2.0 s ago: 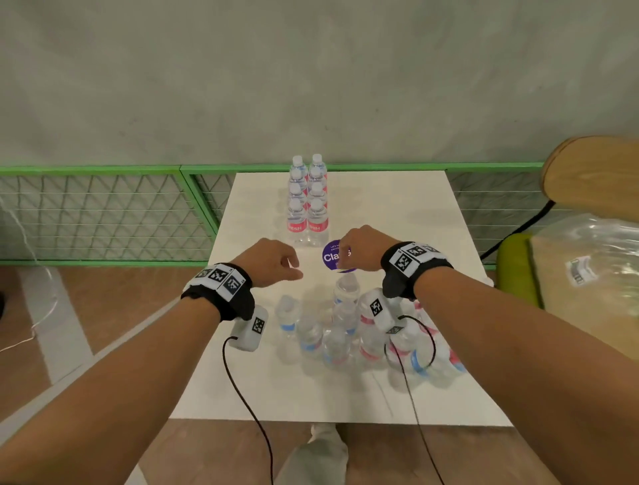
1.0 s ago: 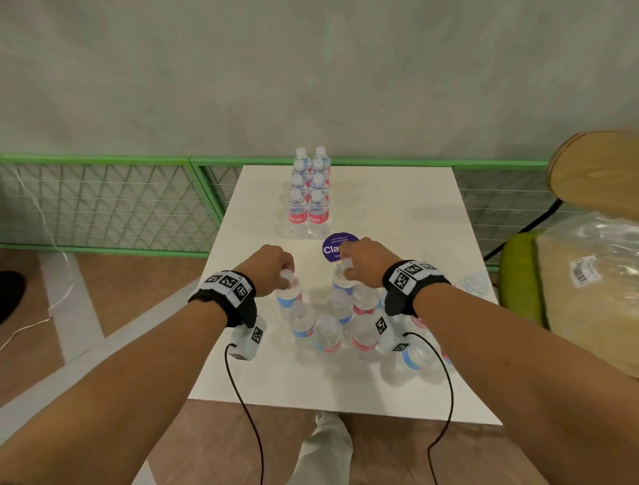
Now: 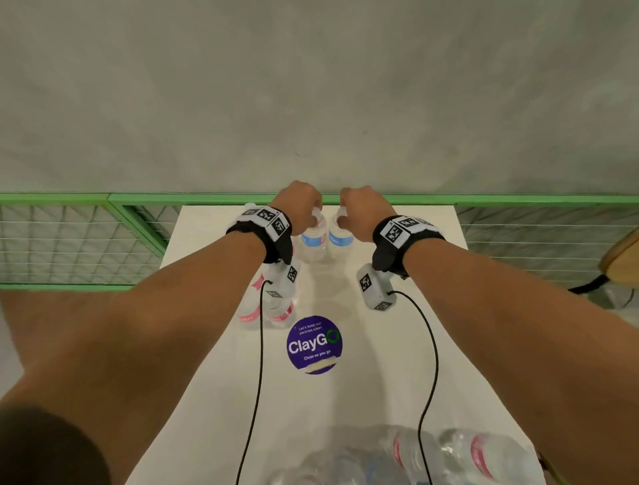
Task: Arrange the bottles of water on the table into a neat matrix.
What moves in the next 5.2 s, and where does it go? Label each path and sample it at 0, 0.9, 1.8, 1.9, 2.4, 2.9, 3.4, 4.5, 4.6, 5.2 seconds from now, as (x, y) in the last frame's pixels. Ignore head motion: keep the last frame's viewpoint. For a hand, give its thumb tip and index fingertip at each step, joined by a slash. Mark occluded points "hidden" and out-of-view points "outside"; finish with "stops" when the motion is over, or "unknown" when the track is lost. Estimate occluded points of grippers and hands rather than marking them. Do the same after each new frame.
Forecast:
small clear water bottle: (340, 236) (338, 233) (333, 234) (334, 233) (332, 231) (333, 221) stops
small clear water bottle: outside outside outside outside outside outside outside (306, 403) (311, 354) (308, 259)
small clear water bottle: outside outside outside outside outside outside outside (347, 393) (353, 346) (337, 261)
left hand: (317, 222)/(317, 212) (318, 213)/(315, 203) (309, 214)/(313, 201) (308, 212)/(314, 200) (307, 213)/(313, 202) (311, 205)/(305, 186) (306, 374)/(293, 363) (304, 413)/(301, 395) (307, 349)/(307, 331) (309, 244)/(313, 232)
right hand: (342, 219)/(349, 207) (339, 213)/(338, 203) (332, 213)/(332, 203) (335, 214)/(330, 204) (338, 212)/(331, 204) (340, 216)/(346, 191) (330, 361)/(341, 347) (356, 394)/(356, 369) (360, 340)/(360, 320) (344, 243)/(342, 229)

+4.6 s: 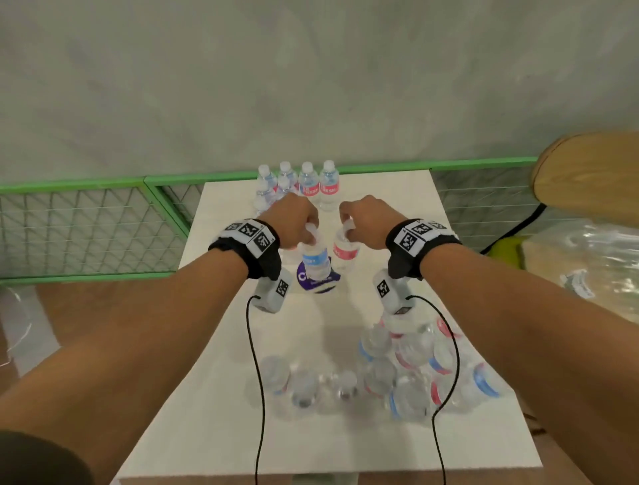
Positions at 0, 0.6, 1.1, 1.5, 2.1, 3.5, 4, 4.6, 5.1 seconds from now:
small clear water bottle: (316, 257) (311, 201) stops
small clear water bottle: (345, 248) (333, 201) (332, 197) (331, 197) (331, 199) (331, 191) stops
small clear water bottle: (276, 376) (276, 376) (276, 376) (276, 376) (276, 376) (276, 376) (276, 376) (274, 382) (289, 326)
small clear water bottle: (305, 390) (305, 390) (305, 390) (305, 390) (305, 390) (305, 390) (305, 390) (303, 397) (322, 330)
left hand: (312, 240)/(311, 231) (310, 189)/(313, 182) (320, 184)/(311, 174) (312, 186)/(312, 177) (308, 182)/(313, 175) (309, 171)/(304, 166) (294, 313)/(285, 303) (278, 383)/(273, 352) (292, 312)/(289, 299)
right hand: (349, 234)/(349, 222) (337, 187)/(335, 178) (328, 182)/(332, 170) (333, 181)/(334, 173) (332, 179)/(333, 172) (329, 174)/(337, 161) (301, 312)/(316, 308) (302, 395)/(301, 371) (321, 319)/(329, 302)

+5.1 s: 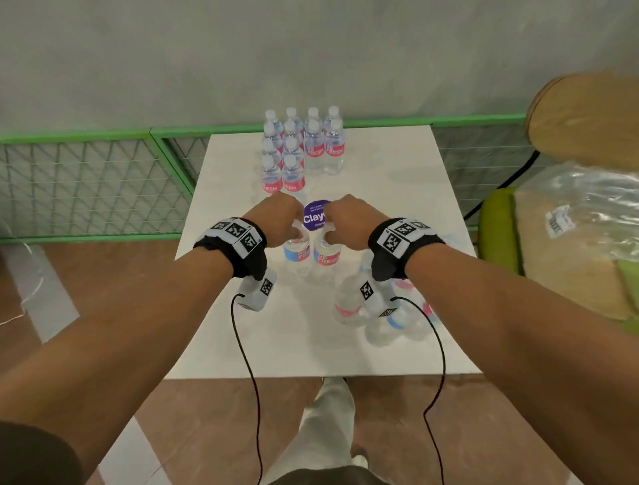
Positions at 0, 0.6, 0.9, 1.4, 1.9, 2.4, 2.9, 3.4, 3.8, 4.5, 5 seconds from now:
small clear water bottle: (297, 250) (322, 162) (321, 159) (319, 156) (318, 156) stops
small clear water bottle: (326, 252) (344, 165) (340, 161) (339, 160) (336, 159) (337, 151) stops
small clear water bottle: (348, 302) (348, 302) (348, 302) (348, 302) (348, 302) (348, 302) (348, 302) (348, 304) (342, 294) (322, 181) (318, 177)
small clear water bottle: (374, 268) (374, 268) (374, 268) (374, 268) (374, 268) (374, 268) (374, 268) (371, 267) (370, 263) (344, 179) (338, 178)
left hand: (300, 233)/(298, 223) (323, 146)/(326, 139) (321, 142)/(325, 137) (321, 141)/(319, 134) (316, 141)/(318, 134) (323, 140)/(321, 127) (347, 176)/(340, 173) (356, 304)/(357, 284) (346, 285)/(346, 271) (323, 163)/(323, 158) (318, 160)/(319, 154)
right hand: (327, 237)/(334, 224) (346, 147)/(353, 139) (341, 140)/(347, 135) (342, 145)/(346, 135) (337, 145)/(342, 137) (339, 146)/(346, 132) (355, 179)/(362, 181) (379, 265)/(378, 248) (375, 256)/(378, 239) (345, 159)/(352, 149) (335, 156)/(342, 147)

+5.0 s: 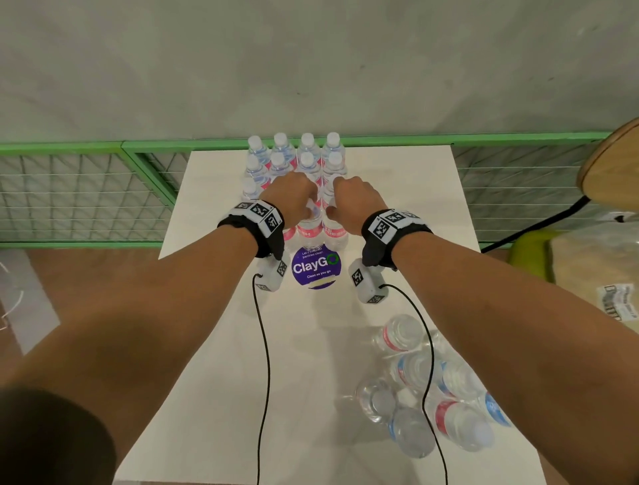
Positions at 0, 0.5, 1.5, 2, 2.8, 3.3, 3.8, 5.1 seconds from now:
small clear water bottle: (376, 399) (376, 399) (376, 399) (376, 399) (372, 390) (377, 209) (362, 168) (360, 167)
small clear water bottle: (400, 334) (400, 334) (400, 334) (400, 334) (398, 333) (404, 209) (386, 175) (382, 168)
left hand: (310, 210)/(312, 200) (307, 208)/(313, 202) (315, 211)/(313, 186) (385, 346)/(377, 325) (378, 396)/(382, 371) (381, 197)/(381, 183) (368, 153)/(367, 141) (359, 146)/(363, 140)
right hand: (331, 206)/(341, 194) (334, 216)/(339, 202) (335, 212)/(348, 187) (395, 305)/(409, 299) (413, 335)/(413, 316) (413, 194)/(419, 179) (395, 157)/(399, 145) (387, 147)/(387, 139)

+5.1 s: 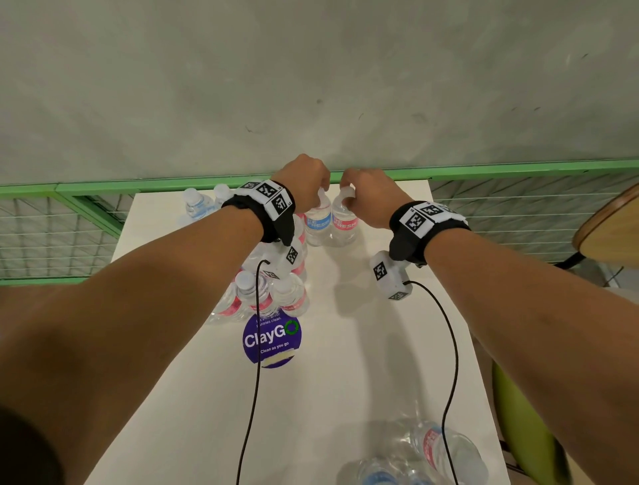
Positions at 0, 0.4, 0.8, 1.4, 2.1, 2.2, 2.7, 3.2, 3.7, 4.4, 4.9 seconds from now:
small clear water bottle: (344, 220) (346, 219) (346, 217) (344, 218) (343, 214) (343, 215) (344, 206) stops
small clear water bottle: outside outside outside outside outside outside outside outside outside (340, 319) (322, 242)
small clear water bottle: (449, 453) (449, 453) (449, 453) (449, 453) (449, 453) (449, 453) (449, 453) (449, 453) (449, 464) (390, 310) (354, 244)
left hand: (313, 199)/(319, 191) (338, 193)/(310, 183) (331, 198)/(309, 187) (320, 198)/(311, 182) (319, 195)/(309, 181) (319, 195)/(309, 181) (336, 190)/(323, 170) (391, 424)/(374, 392) outside (347, 318)/(338, 299) (326, 231)/(323, 218)
right hand: (346, 201)/(347, 190) (345, 198)/(352, 190) (351, 195)/(351, 184) (346, 196)/(348, 189) (345, 193)/(349, 182) (345, 194)/(349, 183) (355, 195)/(367, 171) (412, 367)/(426, 362) (462, 481)/(472, 450) (397, 297)/(401, 277) (357, 226)/(358, 209)

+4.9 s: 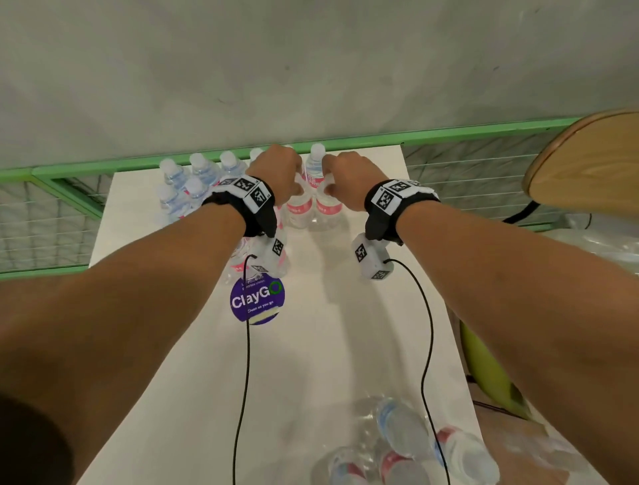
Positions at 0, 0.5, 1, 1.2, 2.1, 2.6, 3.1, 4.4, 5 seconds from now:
small clear water bottle: (299, 205) (296, 203) (296, 204) (296, 204) (296, 230) (296, 230) (296, 230) hidden hidden
small clear water bottle: (329, 204) (325, 202) (323, 202) (323, 202) (321, 187) stops
small clear water bottle: (347, 470) (347, 470) (347, 470) (347, 470) (347, 470) (347, 470) (345, 469) (298, 229) (298, 227)
small clear water bottle: (401, 427) (401, 427) (401, 427) (401, 427) (401, 427) (401, 427) (395, 422) (325, 225) (324, 225)
left hand: (300, 192)/(297, 180) (295, 187)/(298, 174) (298, 185)/(293, 174) (298, 185)/(292, 174) (321, 219)/(309, 200) outside/(376, 475) outside (296, 213)/(298, 200) (298, 215)/(283, 204)
right hand: (330, 185)/(330, 170) (319, 181)/(331, 163) (323, 180)/(324, 165) (325, 180)/(323, 167) (347, 211)/(365, 199) (403, 453)/(411, 422) (415, 453)/(413, 425) (325, 207)/(333, 194) (323, 207)/(332, 196)

